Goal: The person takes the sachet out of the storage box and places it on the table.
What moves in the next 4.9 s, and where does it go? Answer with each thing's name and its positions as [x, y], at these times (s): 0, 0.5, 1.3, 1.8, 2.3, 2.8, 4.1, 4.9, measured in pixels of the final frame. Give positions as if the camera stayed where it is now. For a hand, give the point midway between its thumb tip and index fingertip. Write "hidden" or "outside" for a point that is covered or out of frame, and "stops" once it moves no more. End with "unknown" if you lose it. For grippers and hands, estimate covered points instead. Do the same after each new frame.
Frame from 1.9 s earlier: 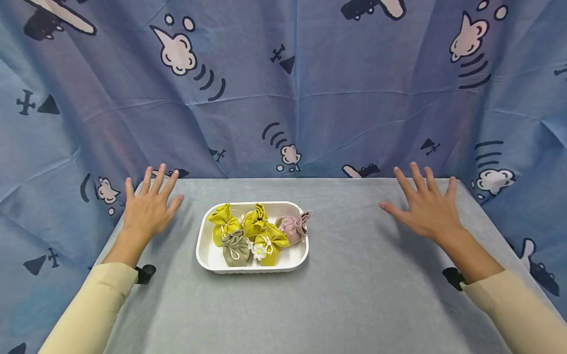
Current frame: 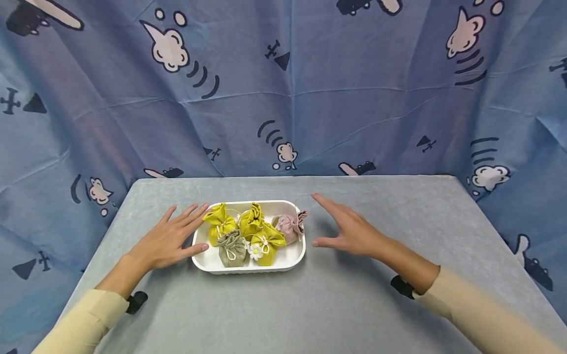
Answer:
pink drawstring sachet: [288, 227] [288, 227] [286, 226] [286, 228] [285, 228] [287, 222] [330, 211] [333, 211]
right hand: [320, 217] [310, 218] [299, 217] [297, 217] [297, 213] [300, 203] [343, 186] [342, 190]

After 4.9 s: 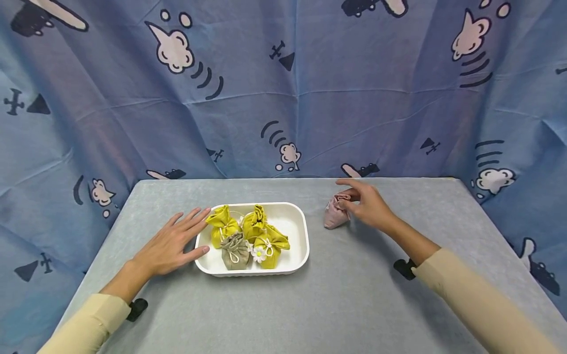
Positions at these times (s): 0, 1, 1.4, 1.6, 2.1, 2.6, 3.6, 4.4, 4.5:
yellow drawstring sachet: [270, 249] [270, 249] [270, 249] [270, 249] [268, 248] [268, 249] [287, 233] [315, 203] [317, 202]
right hand: [346, 193] [302, 215] [288, 229] [283, 233] [276, 237] [276, 237] [292, 217] [323, 186] [326, 185]

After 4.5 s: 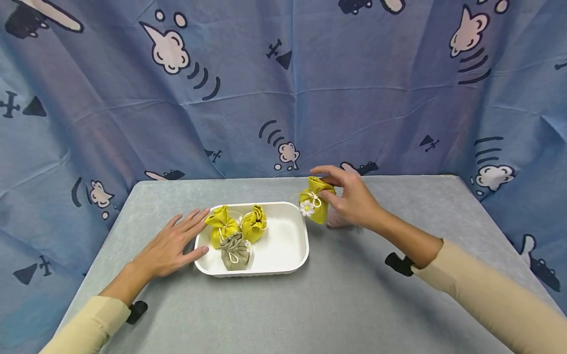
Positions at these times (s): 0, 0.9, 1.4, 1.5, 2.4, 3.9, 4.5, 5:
yellow drawstring sachet: [315, 202] [318, 212] stops
right hand: [324, 185] [325, 198] [324, 200] [322, 199] [282, 207] [257, 216] [261, 214] [265, 208]

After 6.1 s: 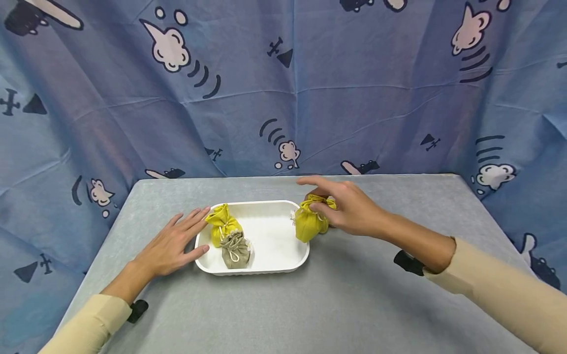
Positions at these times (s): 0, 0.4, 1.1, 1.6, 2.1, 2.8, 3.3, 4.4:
yellow drawstring sachet: [308, 221] [320, 220] [338, 228] [344, 234] stops
right hand: [313, 195] [327, 194] [344, 204] [352, 213] [355, 217] [329, 214] [289, 221] [239, 238]

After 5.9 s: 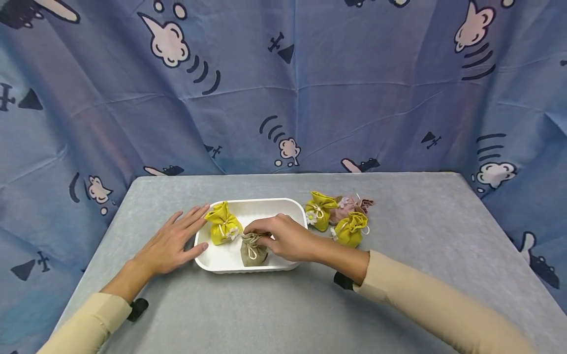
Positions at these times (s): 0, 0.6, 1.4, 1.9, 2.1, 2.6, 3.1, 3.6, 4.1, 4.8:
gray drawstring sachet: [253, 250] [271, 245] [309, 232] [322, 231] [326, 233] [324, 238] [322, 243] [324, 228] stops
right hand: [258, 240] [278, 231] [320, 215] [335, 215] [338, 217] [335, 223] [330, 229] [323, 223] [294, 204] [255, 209]

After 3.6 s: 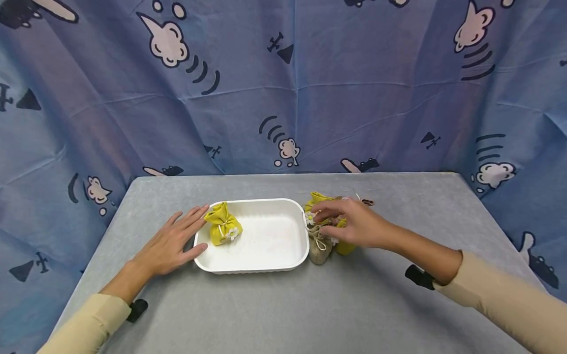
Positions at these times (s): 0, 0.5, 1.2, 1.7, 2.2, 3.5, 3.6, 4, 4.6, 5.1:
yellow drawstring sachet: [224, 225] [224, 225] [224, 225] [224, 225] [221, 225] [222, 231] [223, 233] [230, 229] [257, 226] [293, 220]
right hand: [323, 223] [294, 205] [255, 209] [234, 215] [227, 218] [230, 223] [231, 222] [237, 219] [266, 213] [304, 204]

